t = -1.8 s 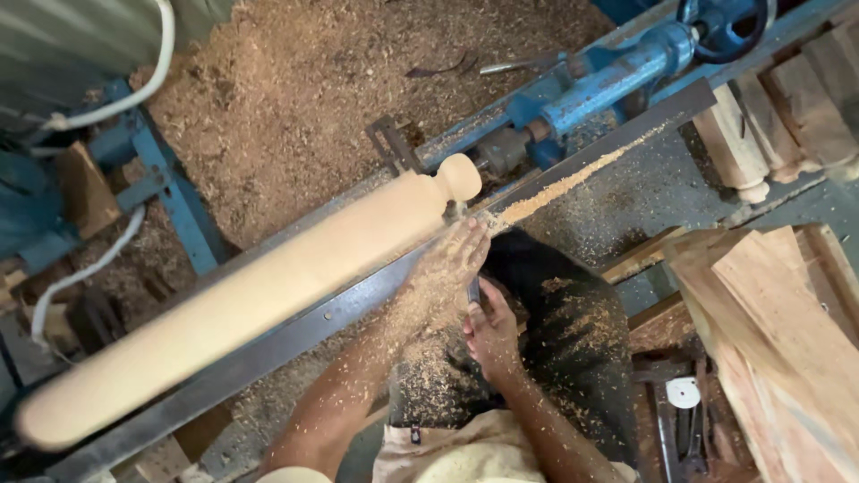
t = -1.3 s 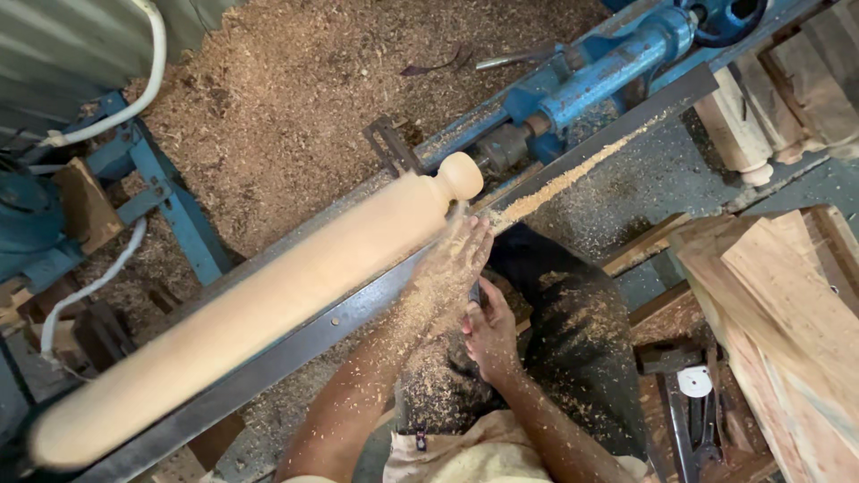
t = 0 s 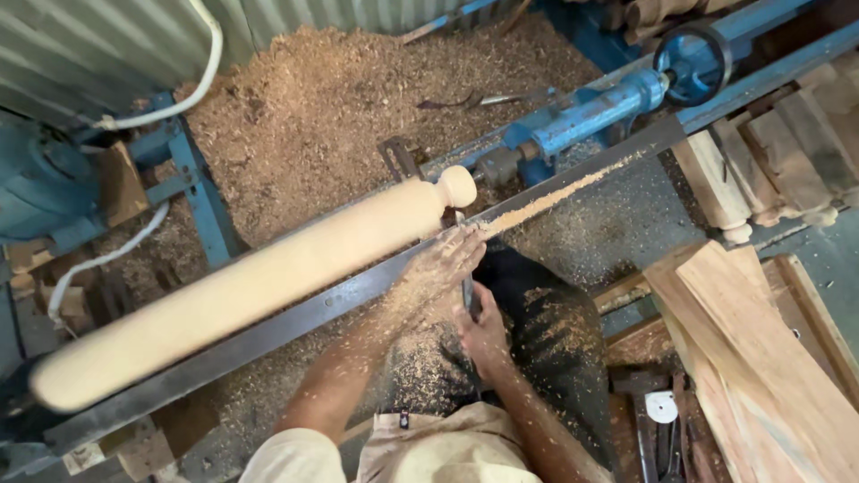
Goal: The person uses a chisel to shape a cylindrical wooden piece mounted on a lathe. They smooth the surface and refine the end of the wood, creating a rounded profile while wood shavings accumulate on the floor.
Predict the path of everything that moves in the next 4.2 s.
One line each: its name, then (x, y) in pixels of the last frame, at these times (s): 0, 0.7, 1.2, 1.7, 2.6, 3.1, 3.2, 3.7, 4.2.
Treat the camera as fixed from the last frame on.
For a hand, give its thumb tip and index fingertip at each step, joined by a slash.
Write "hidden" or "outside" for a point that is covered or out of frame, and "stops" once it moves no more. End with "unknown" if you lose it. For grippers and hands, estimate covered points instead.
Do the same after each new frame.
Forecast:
narrow steel chisel: (467, 288) (458, 307) (458, 306) (462, 303) (494, 283) (492, 281) (492, 280) (498, 276) (531, 264)
left hand: (461, 269)/(480, 245) (459, 286)/(478, 245) (460, 292)/(479, 241) (463, 282)/(484, 246) (467, 270)/(489, 237) (468, 269)/(486, 234) (467, 269)/(486, 234) (471, 264)/(493, 238) (503, 252)/(522, 226)
right hand: (456, 309)/(463, 285) (464, 302)/(464, 283) (461, 305)/(464, 284) (466, 304)/(468, 285) (501, 286)/(493, 268) (500, 284)/(492, 266) (501, 284)/(493, 264) (499, 289)/(498, 266) (545, 271)/(537, 248)

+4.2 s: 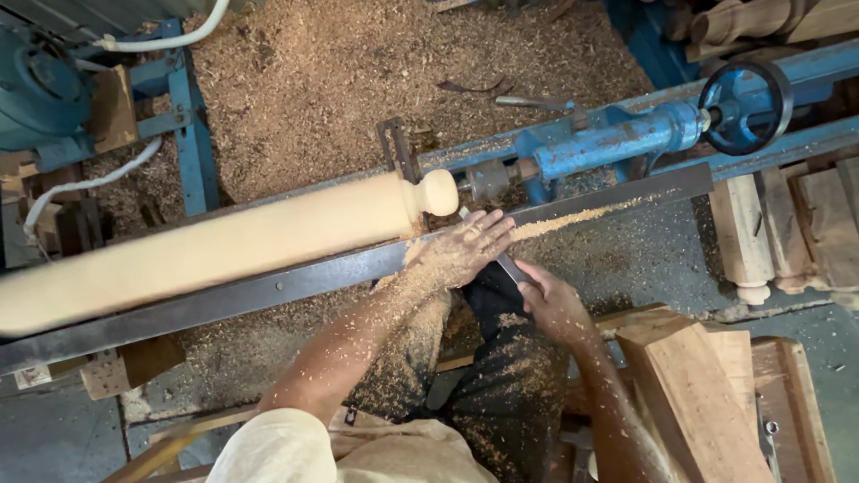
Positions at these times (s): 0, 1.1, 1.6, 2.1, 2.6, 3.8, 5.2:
narrow steel chisel: (514, 271) (492, 428) (530, 471) hidden hidden hidden hidden
wide flat chisel with wooden handle: hidden hidden (639, 463) (596, 439) (511, 248) (508, 243) (476, 277)
left hand: (483, 257)/(507, 233) (430, 374)/(432, 334) (428, 378)/(428, 350) (482, 362)/(497, 340) (464, 250)/(492, 228) (474, 249)/(482, 222) (454, 258)/(474, 232)
right hand: (520, 286)/(519, 259) (551, 479)/(564, 472) outside (541, 434)/(554, 419) (527, 277)/(533, 258) (531, 267)/(533, 257) (463, 303)/(488, 303)

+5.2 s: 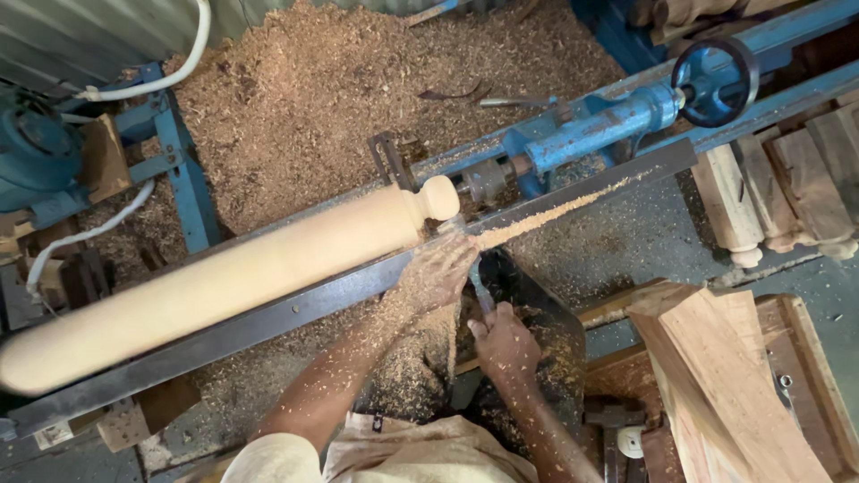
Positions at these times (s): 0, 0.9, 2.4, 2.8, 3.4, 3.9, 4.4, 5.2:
wide flat chisel with wooden handle: (482, 293) (515, 241) (478, 296) (500, 275) (484, 286) (476, 294) (462, 300) (446, 306)
left hand: (458, 276)/(474, 249) (479, 263)/(486, 234) (463, 280)/(479, 250) (467, 284)/(479, 253) (467, 282)/(468, 253) (464, 276)/(465, 251) (462, 272)/(460, 249) (454, 276)/(455, 255)
right hand: (473, 321)/(497, 318) (544, 252)/(541, 246) (471, 325)/(484, 319) (513, 305)/(510, 274) (486, 316)/(490, 292) (472, 318)/(477, 293) (456, 324)/(460, 299) (433, 324)/(441, 303)

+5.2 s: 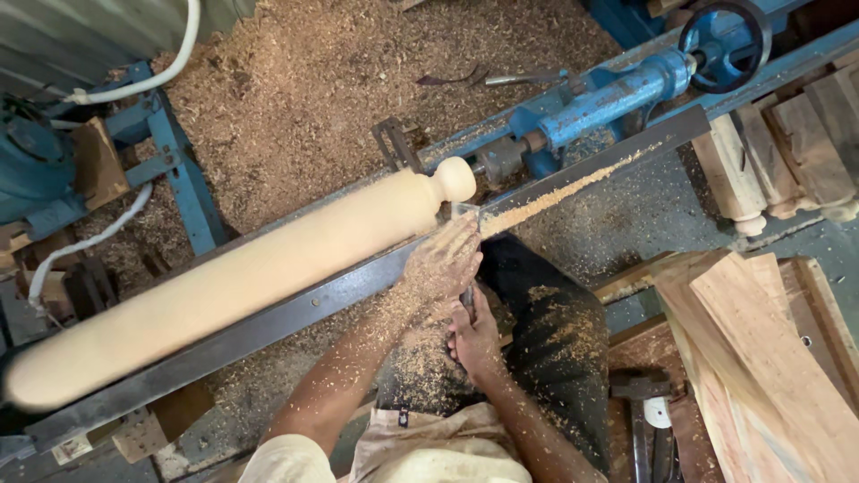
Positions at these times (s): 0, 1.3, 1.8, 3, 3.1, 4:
wide flat chisel with wooden handle: (467, 287) (523, 264) (532, 254) (532, 275) (542, 272) (537, 251)
left hand: (475, 256)/(475, 234) (501, 276)/(508, 233) (501, 278)/(512, 233) (493, 186)/(481, 164) (478, 150)/(463, 140) (511, 272)/(513, 235)
right hand: (454, 307)/(460, 285) (531, 297)/(529, 272) (548, 287)/(548, 259) (556, 292)/(537, 292) (568, 284)/(543, 286) (546, 283)/(546, 272)

